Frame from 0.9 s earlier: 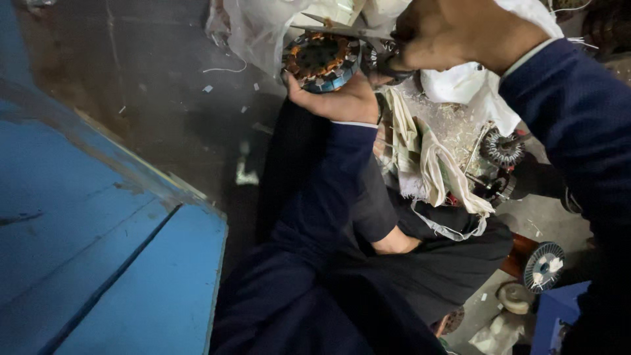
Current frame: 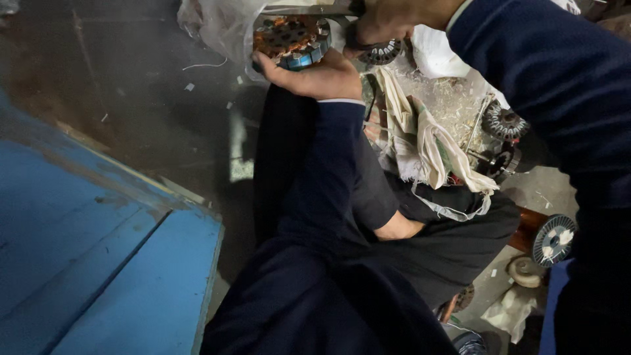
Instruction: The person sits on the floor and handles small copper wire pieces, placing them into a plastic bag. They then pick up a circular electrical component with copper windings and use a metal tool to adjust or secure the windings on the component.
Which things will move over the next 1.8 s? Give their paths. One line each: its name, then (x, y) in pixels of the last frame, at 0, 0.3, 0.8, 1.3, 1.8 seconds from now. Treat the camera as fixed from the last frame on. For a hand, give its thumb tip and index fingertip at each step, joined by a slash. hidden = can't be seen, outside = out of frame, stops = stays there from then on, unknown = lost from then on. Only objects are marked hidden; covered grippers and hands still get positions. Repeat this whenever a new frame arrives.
circular stator with copper windings: (292, 41) (294, 47) (313, 47) (416, 101) (455, 130)
large metal scissors: (337, 10) (366, 9) (448, 157) (414, 104) (563, 210)
off-white printed sack cloth: (429, 143) (429, 143) (408, 142) (425, 116) (486, 137)
left hand: (265, 67)/(270, 29) (264, 70)/(266, 37) (287, 59)/(294, 22) (415, 89)/(428, 55) (470, 138)/(471, 102)
right hand: (401, 28)/(374, 18) (406, 58)/(421, 15) (436, 187)/(433, 189) (398, 134)/(410, 122) (531, 225)/(570, 237)

